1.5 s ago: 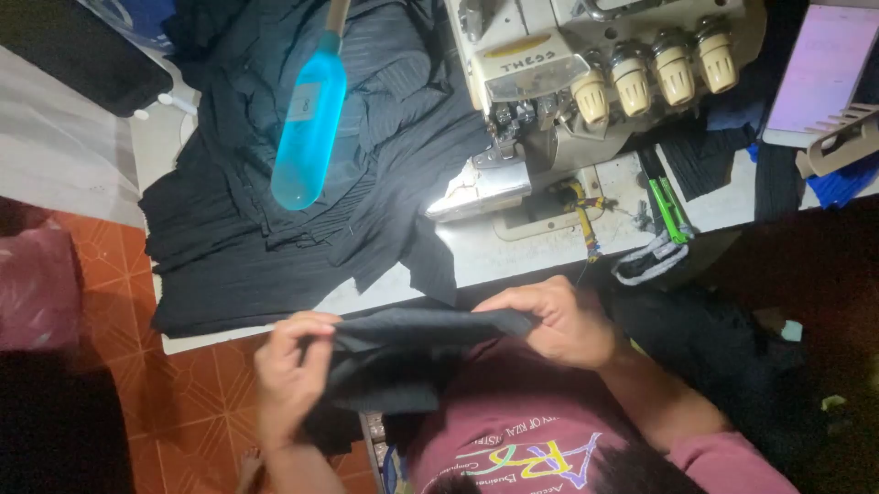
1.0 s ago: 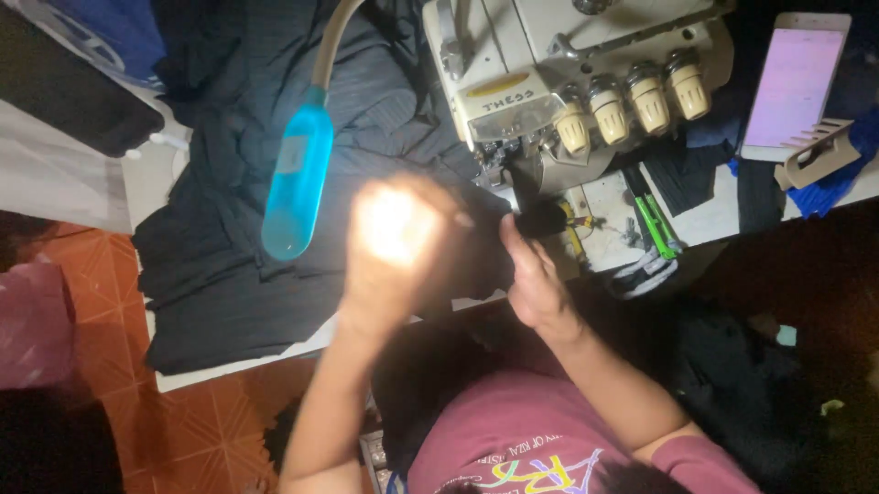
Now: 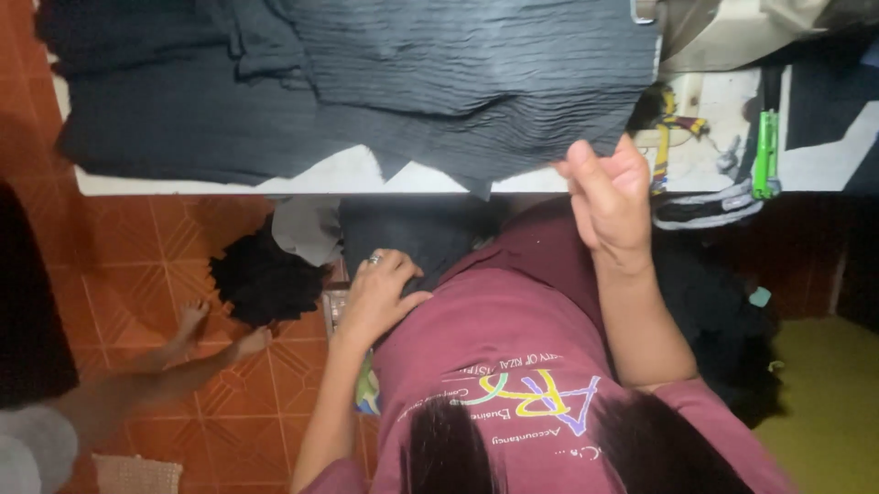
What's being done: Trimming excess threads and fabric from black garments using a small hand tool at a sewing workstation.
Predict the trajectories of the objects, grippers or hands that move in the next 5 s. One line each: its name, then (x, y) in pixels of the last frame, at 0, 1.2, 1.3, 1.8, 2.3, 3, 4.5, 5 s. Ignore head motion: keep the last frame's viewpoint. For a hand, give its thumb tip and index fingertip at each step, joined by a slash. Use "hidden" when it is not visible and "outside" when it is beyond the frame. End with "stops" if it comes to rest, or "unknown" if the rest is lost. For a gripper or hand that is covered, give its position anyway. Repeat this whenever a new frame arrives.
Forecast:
black ribbed fabric panel: (481, 82) (475, 71) (474, 78) (484, 79) (534, 85) hidden hidden hidden
black ribbed fabric panel: (412, 247) (412, 247) (412, 247) (401, 288) outside (520, 94) (555, 113) (549, 112)
left hand: (425, 297)/(419, 279) (424, 237)/(421, 240) (425, 242)/(421, 245) (415, 280)/(416, 271) (296, 48)/(301, 25) (603, 23)/outside (639, 9)/(622, 12) (630, 12)/(608, 20)
right hand: (573, 142)/(582, 132) (588, 125)/(584, 113) (590, 130)/(586, 119) (659, 109)/(629, 134) (640, 114)/(583, 155) (642, 135)/(606, 130) (583, 155)/(602, 119) (591, 173)/(598, 144)

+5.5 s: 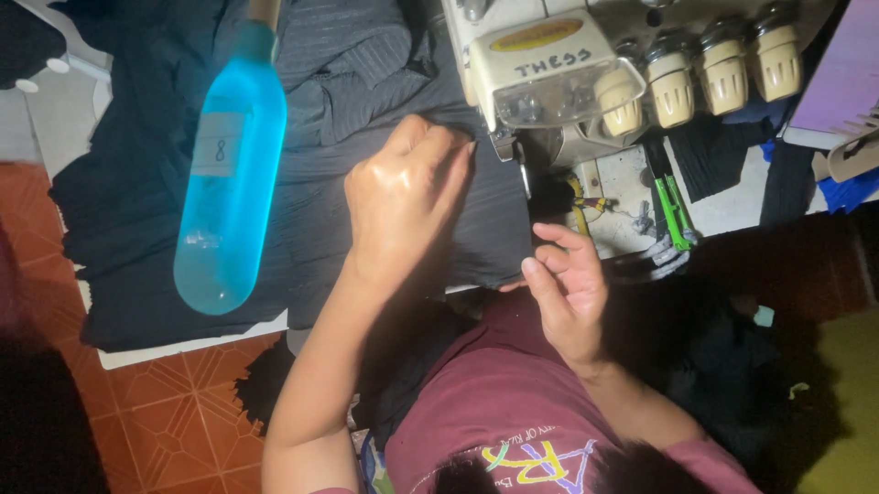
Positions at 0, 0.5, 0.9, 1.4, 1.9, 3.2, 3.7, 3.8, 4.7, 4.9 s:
black ribbed fabric panel: (467, 220) (404, 183) (394, 154) (413, 163) (248, 126) (345, 204) stops
black ribbed fabric panel: hidden hidden hidden hidden hidden (72, 329) (72, 329) (106, 306) (380, 456) (377, 396)
left hand: (467, 147)/(460, 154) (488, 202)/(477, 181) (472, 158)/(450, 119) (357, 202)/(319, 185) outside (188, 290)/(197, 300) (250, 305)/(219, 296) (278, 322)/(244, 307) (313, 428)/(348, 384) (256, 377)/(283, 368)
right hand: (532, 262)/(538, 229) (518, 232)/(503, 214) (536, 205)/(504, 178) (549, 247)/(534, 221) (531, 247)/(513, 231) (427, 321)/(403, 318) (325, 341)/(303, 318) (332, 342)/(309, 322) (451, 418)/(453, 407) (474, 350)/(486, 341)

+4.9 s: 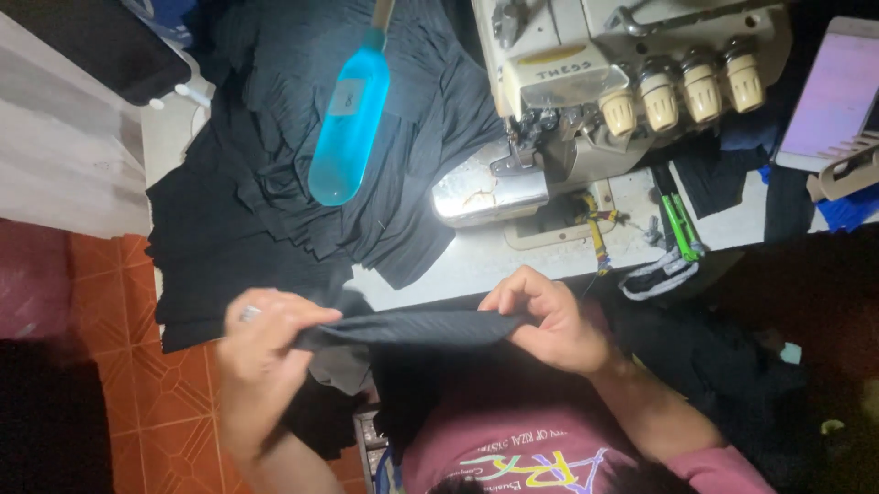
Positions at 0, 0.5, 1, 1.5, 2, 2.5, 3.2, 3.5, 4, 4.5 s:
black ribbed fabric panel: (412, 350) (444, 204) (443, 209) (427, 223) (427, 223) (427, 223) (427, 223) (427, 223) (427, 223) hidden
black ribbed fabric panel: hidden hidden hidden (422, 332) (400, 365) (426, 361) (420, 371) (417, 408) (405, 342) (367, 229)
left hand: (312, 327)/(337, 317) (504, 191)/(495, 181) (492, 167)/(478, 123) (449, 369)/(440, 356) (422, 384)/(431, 377) (441, 409)/(429, 404) (373, 374)/(382, 373) (395, 402)/(412, 391) (359, 269)/(375, 276) (232, 70)/(238, 80)
right hand: (496, 325)/(508, 313) (523, 214)/(500, 214) (507, 225)/(506, 217) (484, 326)/(474, 320) (427, 406)/(413, 376) (481, 346)/(470, 347) (479, 364)/(468, 339) (438, 428)/(423, 411) (437, 343)/(431, 334) (482, 185)/(481, 229)

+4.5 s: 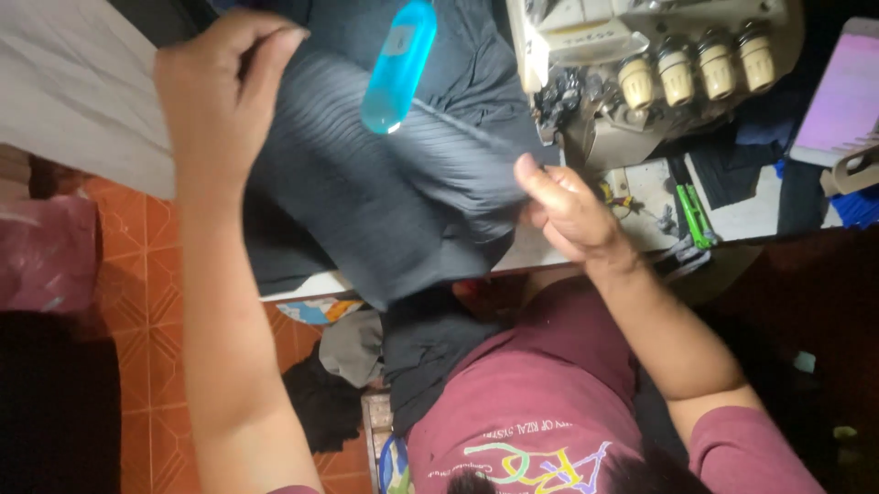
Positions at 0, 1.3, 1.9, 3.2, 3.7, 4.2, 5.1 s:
black ribbed fabric panel: (398, 185) (464, 159) (504, 198) (507, 189) (456, 150) (428, 168) (451, 166)
black ribbed fabric panel: hidden hidden hidden hidden (254, 213) (254, 213) (182, 196)
left hand: (299, 23)/(302, 35) (560, 178)/(541, 184) (528, 128)/(520, 133) (528, 110)/(515, 114) (528, 146)/(517, 124) (481, 106)/(474, 75) (90, 196)/(90, 168)
right hand: (506, 152)/(503, 194) (604, 180)/(563, 190) (575, 208)/(560, 203) (553, 208)/(545, 235) (556, 163)/(551, 201) (552, 205)/(547, 246) (519, 250)/(509, 275)

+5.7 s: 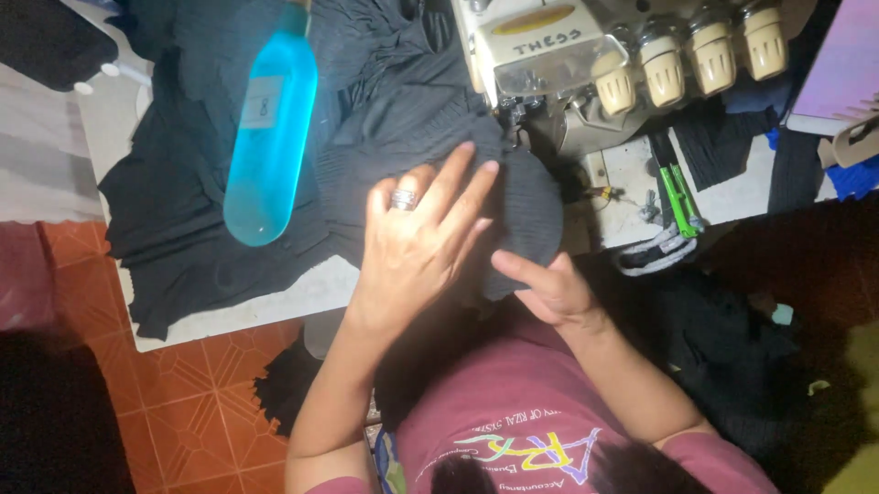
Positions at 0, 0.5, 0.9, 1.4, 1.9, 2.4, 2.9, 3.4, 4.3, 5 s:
black ribbed fabric panel: (460, 206) (461, 191) (455, 196) (432, 192) (432, 192) (432, 192) (432, 192) (432, 192) hidden hidden
black ribbed fabric panel: hidden hidden hidden (406, 353) (397, 364) (428, 368) (439, 332) (486, 213) (474, 218) (500, 221)
left hand: (483, 214)/(489, 164) (444, 131)/(408, 93) (424, 269)/(387, 228) (405, 369)/(401, 370) (369, 352)/(376, 355) (466, 480)/(473, 435) (394, 326)/(410, 324) (496, 201)/(485, 186) (474, 153)/(439, 149) (515, 181)/(506, 182)
right hand: (500, 257)/(488, 216) (497, 233)/(487, 211) (489, 289)/(480, 282) (449, 337)/(436, 330) (425, 343)/(434, 329) (425, 356)/(420, 349) (485, 305)/(464, 297) (519, 228)/(531, 214) (522, 236)/(522, 215) (521, 237)/(525, 221)

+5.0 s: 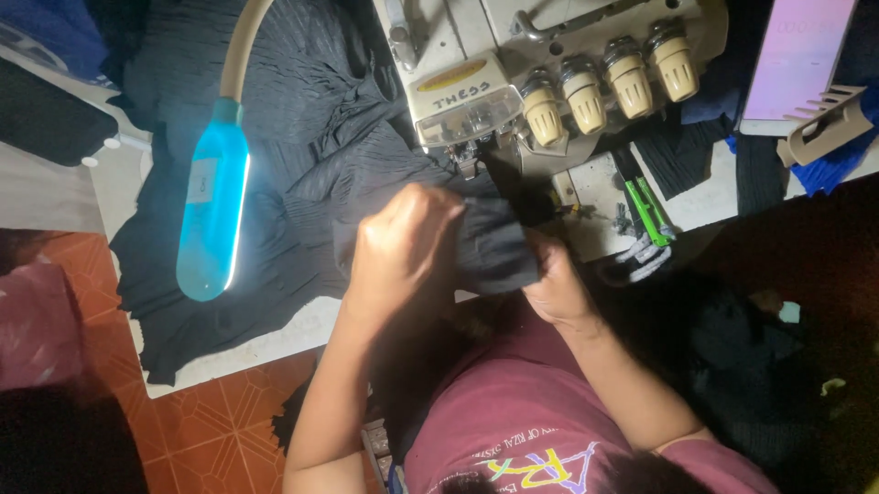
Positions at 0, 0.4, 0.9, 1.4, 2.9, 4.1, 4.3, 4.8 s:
black ribbed fabric panel: (460, 247) (452, 240) (443, 241) (435, 235) (351, 234) (348, 237) (348, 237) hidden
black ribbed fabric panel: hidden hidden hidden hidden (156, 322) (121, 322) (218, 464) (427, 247)
left hand: (461, 211)/(453, 213) (453, 184)/(440, 190) (443, 180)/(434, 181) (442, 185)/(432, 197) (326, 128)/(331, 107) (140, 345)/(151, 347) (359, 440)/(375, 452) (427, 172)/(407, 180)
right hand: (489, 259)/(490, 244) (516, 237)/(494, 228) (485, 263)/(496, 240) (477, 293)/(489, 252) (486, 282)/(478, 271) (385, 378)/(362, 336) (367, 457)/(357, 427) (482, 254)/(473, 226)

